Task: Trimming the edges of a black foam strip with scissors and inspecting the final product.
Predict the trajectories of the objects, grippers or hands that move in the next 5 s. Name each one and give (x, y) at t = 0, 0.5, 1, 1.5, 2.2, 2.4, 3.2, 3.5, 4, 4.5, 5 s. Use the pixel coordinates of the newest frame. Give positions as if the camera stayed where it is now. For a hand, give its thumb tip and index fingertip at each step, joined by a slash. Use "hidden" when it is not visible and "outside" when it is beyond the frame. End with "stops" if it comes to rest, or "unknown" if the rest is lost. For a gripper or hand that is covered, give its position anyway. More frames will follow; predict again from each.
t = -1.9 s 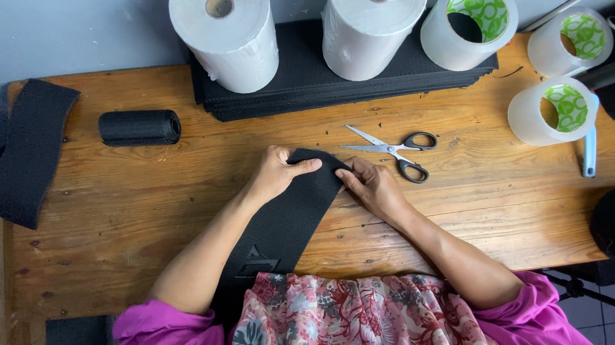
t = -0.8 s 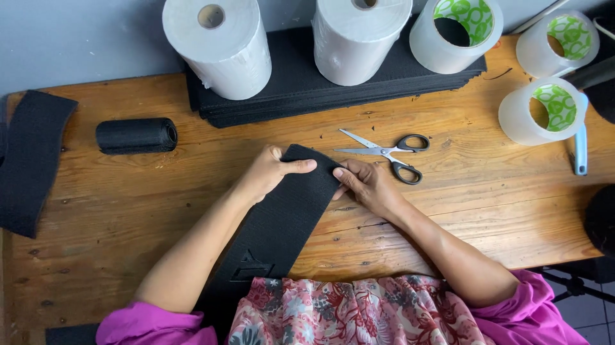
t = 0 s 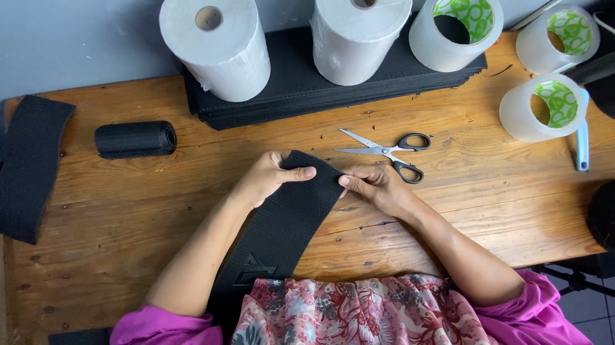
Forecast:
black-handled scissors: (386, 150) (386, 150) (386, 150) (386, 150) (386, 150) (386, 150) (386, 152) (386, 153) (395, 168) (382, 198) (368, 199)
left hand: (317, 174)/(313, 173) (314, 173)/(310, 176) (314, 177)/(315, 178) (304, 166)/(311, 164) (320, 178)/(307, 185) (317, 176)/(306, 183) (315, 178)/(309, 180) (316, 180)/(314, 173) (319, 179)/(320, 172) (321, 182)/(319, 179) (325, 184)/(318, 186)
right hand: (337, 181)/(330, 185) (339, 192)/(331, 192) (342, 189)/(333, 189) (343, 186)/(335, 189) (343, 191)/(342, 197) (339, 199)/(352, 203) (400, 175)/(401, 153) (412, 170)/(410, 145) (415, 191)/(407, 177) (389, 232)/(397, 203) (376, 232)/(393, 208)

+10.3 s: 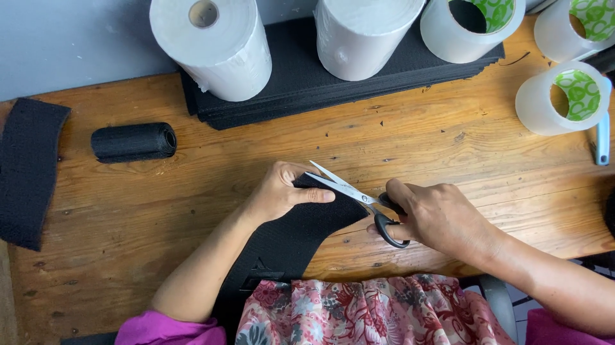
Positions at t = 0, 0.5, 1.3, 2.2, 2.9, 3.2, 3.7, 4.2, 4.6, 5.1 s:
black-handled scissors: (365, 198) (362, 198) (361, 197) (360, 195) (360, 193) (357, 192) (355, 191) (384, 171) (390, 155) (390, 159)
left hand: (340, 195)/(331, 197) (341, 197)/(331, 199) (341, 203)/(336, 197) (339, 204)/(337, 193) (339, 199)/(337, 189) (346, 198)/(331, 198) (344, 201)/(331, 202) (336, 179)/(326, 184) (318, 174)/(312, 176) (321, 168)/(308, 178)
right hand: (378, 226)/(400, 206) (377, 224)/(395, 204) (379, 226)/(396, 204) (381, 223)/(395, 203) (380, 219)/(394, 200) (379, 217)/(390, 197) (383, 214)/(390, 195) (391, 201)/(397, 183) (382, 179)/(391, 166) (383, 186)/(391, 174)

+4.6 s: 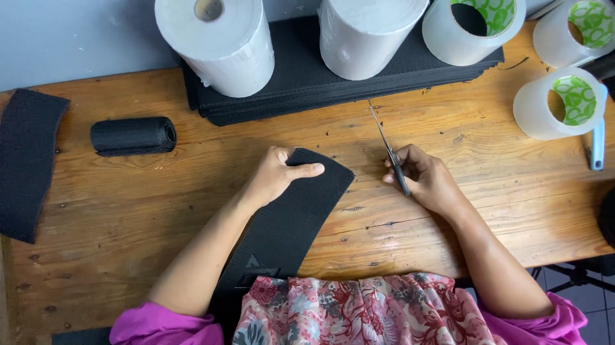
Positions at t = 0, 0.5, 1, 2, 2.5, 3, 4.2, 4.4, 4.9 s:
black-handled scissors: (391, 155) (391, 158) (381, 194) (370, 200) (370, 198) (371, 199) (373, 202) (372, 201) (407, 172)
right hand: (382, 179)/(392, 166) (383, 186)/(391, 174) (375, 221)/(373, 224) (361, 233)/(365, 233) (360, 233)/(366, 232) (358, 232)/(367, 231) (364, 231)/(375, 238) (360, 229)/(374, 239) (416, 199)/(432, 179)

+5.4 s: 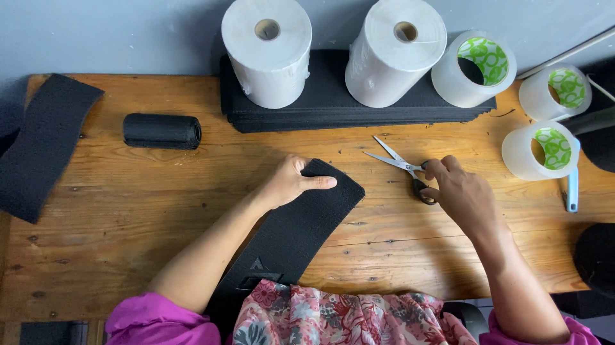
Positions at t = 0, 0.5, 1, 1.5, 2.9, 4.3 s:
long black foam strip with logo: (262, 271) (262, 269) (265, 272) (273, 272) (332, 214) (318, 173)
black-handled scissors: (407, 167) (426, 173) stops
left hand: (336, 181)/(315, 189) (344, 180)/(332, 187) (339, 181)/(313, 189) (347, 196)/(323, 200) (347, 174)/(339, 168) (327, 136)/(324, 122)
right hand: (426, 194)/(433, 178) (344, 181)/(346, 174) (343, 180)/(348, 180) (353, 172)/(357, 172) (400, 210)/(383, 170) (349, 255)/(325, 221)

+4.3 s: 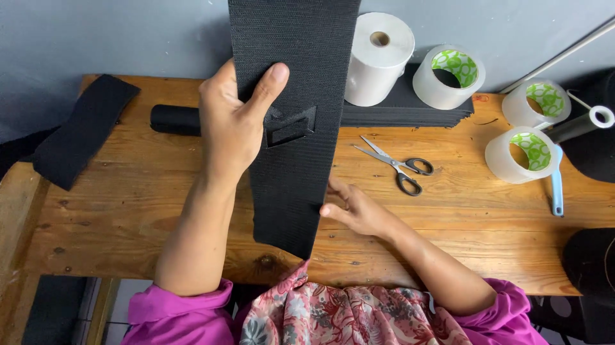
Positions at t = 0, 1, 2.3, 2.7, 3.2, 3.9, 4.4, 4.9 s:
long black foam strip with logo: (291, 125) (191, 141) (227, 138) (227, 136) (233, 142) (293, 164) (321, 170) (331, 173)
left hand: (281, 68)/(286, 68) (156, 122)/(171, 115) (187, 143)/(191, 144) (187, 146)/(193, 145) (192, 157)/(194, 156) (193, 173)/(183, 163) (206, 181)/(193, 203) (215, 183)/(190, 203)
right hand: (321, 210)/(307, 188) (333, 176)/(335, 174) (369, 151)/(366, 153) (367, 150)/(365, 152) (374, 146)/(372, 152) (417, 150)/(411, 150) (440, 153)/(442, 161) (445, 154)/(443, 157)

